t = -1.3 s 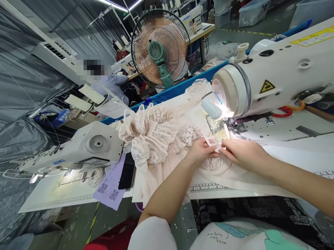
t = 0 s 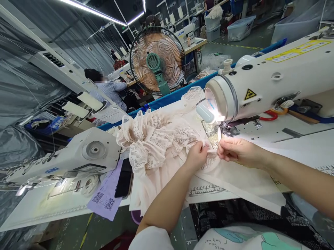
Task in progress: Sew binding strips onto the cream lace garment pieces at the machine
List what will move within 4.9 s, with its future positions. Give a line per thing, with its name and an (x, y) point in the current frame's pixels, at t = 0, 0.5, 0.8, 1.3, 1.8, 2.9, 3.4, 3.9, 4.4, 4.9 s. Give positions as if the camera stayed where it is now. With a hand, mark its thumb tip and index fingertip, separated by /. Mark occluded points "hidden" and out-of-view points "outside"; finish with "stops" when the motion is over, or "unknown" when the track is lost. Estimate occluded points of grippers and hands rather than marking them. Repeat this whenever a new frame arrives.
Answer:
cream lace garment piece: (210, 161) (210, 165) (209, 166) (208, 173) (207, 167) hidden hidden (200, 159) (195, 161) (195, 156)
left hand: (208, 149)/(208, 150) (221, 156)/(212, 158) (220, 156)/(213, 158) (211, 146)/(211, 148) (171, 130)/(189, 134) unknown
right hand: (218, 143)/(224, 154) (220, 150)/(230, 151) (226, 146)/(237, 151) (202, 154)/(199, 158) (232, 235)/(220, 226) (249, 142)/(245, 147) (260, 146)/(263, 154) (291, 161)/(288, 162) (263, 149)/(258, 153) (246, 156)/(241, 154)

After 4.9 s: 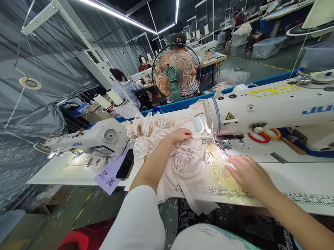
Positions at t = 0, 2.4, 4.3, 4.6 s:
cream lace garment piece: (186, 158) hidden (196, 158) (197, 160)
wooden-handled pick tool: (293, 147) (293, 147) (286, 146) (279, 161)
right hand: (227, 167)/(225, 165) (259, 171)/(264, 179) (288, 151)/(290, 152) (274, 170)/(273, 164)

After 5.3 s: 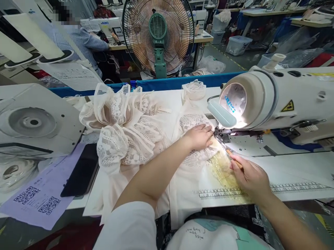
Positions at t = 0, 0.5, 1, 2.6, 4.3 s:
cream lace garment piece: (192, 157) (192, 157) hidden (189, 150) (189, 150)
wooden-handled pick tool: (232, 157) (231, 158) (232, 157) (266, 139) (266, 139)
right hand: (234, 164)/(228, 157) (231, 165)/(227, 158) (234, 165)/(227, 158) (257, 182)/(252, 177) (285, 192)/(267, 187)

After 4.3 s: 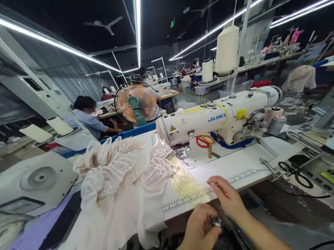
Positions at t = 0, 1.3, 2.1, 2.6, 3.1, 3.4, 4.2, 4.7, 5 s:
metal bobbin case: (216, 222) (203, 173) stops
empty metal bobbin: hidden (222, 151) (211, 96) (207, 95) (207, 96) (203, 101) hidden hidden hidden
bobbin wound with cream thread: hidden hidden hidden hidden (214, 92) (235, 80) (240, 78) (239, 78) (229, 87)
right hand: (210, 183)/(205, 185) (228, 154)/(230, 157) (209, 102)/(207, 104) (214, 98)/(210, 99) (214, 90)/(211, 91) (235, 80)/(233, 77) (239, 79)/(239, 78) (238, 79)/(238, 77) (226, 89)/(226, 88)

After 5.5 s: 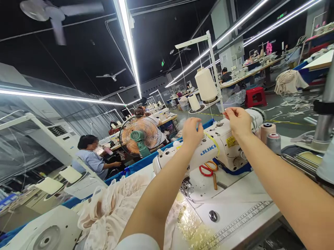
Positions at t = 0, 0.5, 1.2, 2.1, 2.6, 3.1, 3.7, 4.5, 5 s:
bobbin wound with cream thread: (225, 113) (230, 112) (232, 114) (228, 116) (246, 130) (255, 135) (232, 146) (232, 144) (236, 144)
left hand: (200, 126)/(204, 124) (294, 241)/(286, 214) (296, 215)/(298, 213) (239, 134)/(248, 134) (238, 138)/(240, 137) (247, 154)/(247, 152) (202, 129)/(203, 131) stops
right hand: (226, 110)/(225, 112) (231, 110)/(232, 111) (238, 107)/(233, 115) (225, 111)/(230, 115) (242, 123)/(248, 130) (255, 130)/(260, 134) (235, 143)/(233, 143) (234, 143)/(232, 144) (237, 142)/(235, 144)

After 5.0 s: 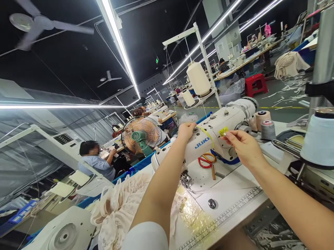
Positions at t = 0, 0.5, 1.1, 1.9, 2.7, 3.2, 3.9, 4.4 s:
bobbin wound with cream thread: (225, 135) (223, 134) (224, 135) (226, 142) (238, 141) (240, 140) (240, 140) (244, 139)
left hand: (195, 123)/(197, 127) (194, 124)/(195, 131) (193, 126)/(195, 124) (189, 156)/(189, 152) (211, 164)/(225, 171) (229, 164)/(227, 163) stops
right hand: (225, 133)/(225, 135) (223, 133)/(222, 135) (224, 133)/(224, 136) (225, 141)/(226, 142) (236, 139)/(239, 141) (240, 138)/(243, 140) (241, 138)/(243, 140) (244, 137)/(247, 140)

